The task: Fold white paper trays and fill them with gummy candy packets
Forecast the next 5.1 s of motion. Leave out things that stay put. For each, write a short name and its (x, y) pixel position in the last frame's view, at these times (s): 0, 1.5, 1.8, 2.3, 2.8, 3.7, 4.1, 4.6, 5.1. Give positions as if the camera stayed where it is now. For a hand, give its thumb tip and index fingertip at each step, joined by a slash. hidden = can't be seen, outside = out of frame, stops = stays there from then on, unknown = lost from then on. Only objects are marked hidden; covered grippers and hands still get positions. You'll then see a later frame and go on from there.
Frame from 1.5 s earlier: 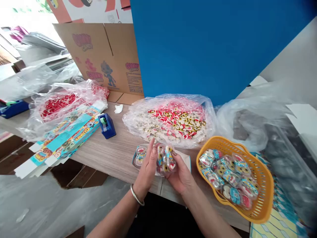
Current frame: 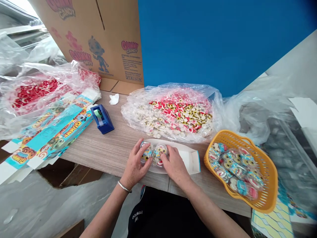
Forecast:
stack of gummy candy packets: hidden hidden hidden hidden hidden (237, 156) (218, 151) (238, 157) (217, 149)
left hand: (150, 157)/(150, 145) (150, 156)/(149, 145) (149, 156)/(148, 144) (181, 165)/(187, 155) (243, 159)/(245, 155) (243, 147)/(236, 140) (218, 143)/(219, 140) (235, 138)/(242, 145) (216, 136)/(218, 136)
right hand: (163, 154)/(164, 147) (157, 157)/(161, 158) (157, 157)/(162, 159) (229, 166)/(224, 160) (254, 160)/(255, 155) (252, 158)/(247, 154) (234, 169)/(232, 162) (246, 154)/(240, 150) (218, 154)/(219, 150)

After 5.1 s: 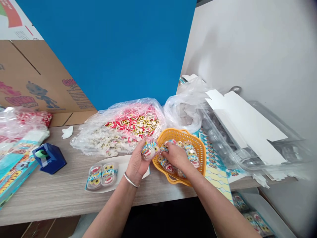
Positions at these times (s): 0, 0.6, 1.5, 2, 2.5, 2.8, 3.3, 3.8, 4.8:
stack of gummy candy packets: (150, 150) (157, 149) (154, 152) (137, 159) (126, 167) (123, 174) (123, 172) (122, 172) (124, 168)
left hand: (147, 139)/(148, 139) (150, 137)/(156, 138) (145, 140)/(151, 141) (132, 151)/(133, 144) (102, 167)/(104, 157) (107, 182)/(110, 170) (110, 186)/(112, 170) (105, 184)/(109, 172) (105, 184)/(109, 171)
right hand: (165, 152)/(167, 148) (165, 149)/(162, 138) (157, 151)/(158, 149) (137, 162)/(140, 143) (122, 166)/(127, 154) (119, 173)/(128, 155) (120, 171)/(127, 160) (119, 172)/(128, 159) (123, 168)/(127, 169)

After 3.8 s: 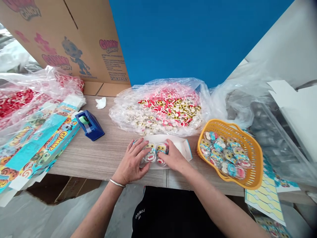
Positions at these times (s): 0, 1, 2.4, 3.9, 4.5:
left hand: (147, 162)/(152, 151) (148, 162)/(152, 151) (208, 160)/(215, 150) (215, 149)/(222, 144) (240, 153)/(229, 135)
right hand: (160, 153)/(164, 141) (162, 150)/(164, 151) (233, 160)/(219, 152) (212, 141)/(210, 136) (227, 146)/(222, 143)

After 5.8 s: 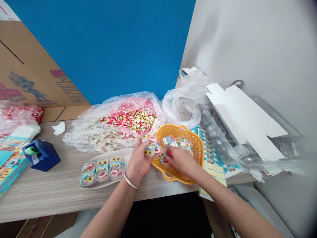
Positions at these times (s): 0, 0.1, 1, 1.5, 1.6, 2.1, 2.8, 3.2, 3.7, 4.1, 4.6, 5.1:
stack of gummy candy packets: (152, 148) (151, 148) (157, 146) (158, 148) (162, 149) (151, 146) (138, 150) (127, 156) (127, 161) (127, 157) stops
left hand: (153, 141)/(149, 134) (151, 142)/(147, 135) (155, 140)/(155, 137) (156, 141)/(157, 137) (158, 142)/(159, 138) (145, 141)/(145, 137) (137, 147)/(137, 144) (111, 158)/(108, 148) (118, 171)/(121, 157) stops
right hand: (168, 155)/(169, 152) (165, 159)/(165, 153) (176, 147)/(176, 147) (174, 144)/(173, 147) (172, 139)/(170, 143) (167, 157)/(165, 152) (136, 152)/(148, 135) (124, 158)/(138, 142) (127, 165)/(137, 147) (129, 161)/(137, 147) (137, 160)/(138, 148) (134, 159)/(135, 152)

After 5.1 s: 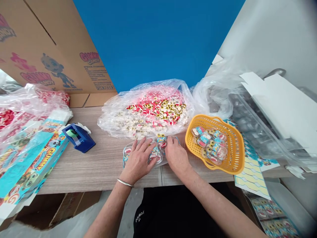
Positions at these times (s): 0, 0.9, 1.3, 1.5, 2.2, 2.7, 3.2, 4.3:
stack of gummy candy packets: (162, 144) (162, 144) (167, 150) (167, 148) (164, 148) (163, 149) (162, 150) (162, 152)
left hand: (155, 157)/(157, 145) (155, 157)/(157, 145) (156, 157)/(157, 145) (156, 158)/(157, 145) (157, 158)/(158, 146) (158, 159)/(162, 149) (158, 159)/(162, 150) (149, 160)/(149, 147)
right hand: (169, 146)/(168, 140) (168, 143)/(166, 138) (167, 131)/(166, 124) (172, 138)/(169, 131) (173, 147)/(171, 146) (168, 140)/(167, 144) (167, 143)/(166, 146) (166, 153)/(165, 147)

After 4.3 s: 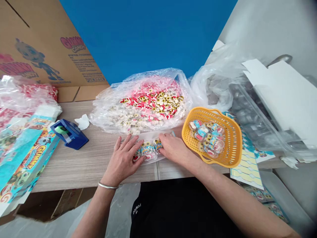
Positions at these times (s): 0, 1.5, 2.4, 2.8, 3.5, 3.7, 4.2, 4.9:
stack of gummy candy packets: (158, 147) (167, 140) (167, 140) (168, 140) (156, 143) (158, 145) (162, 145) (159, 142)
left hand: (144, 156)/(143, 142) (163, 146)/(166, 141) (164, 146)/(166, 139) (163, 146)/(166, 135) (148, 155)/(148, 141) stops
right hand: (161, 148)/(160, 141) (169, 163)/(168, 151) (178, 155)/(170, 149) (174, 156)/(170, 149) (160, 139)/(158, 135) (162, 143)/(157, 136) (166, 145)/(162, 140) (160, 143)/(159, 135)

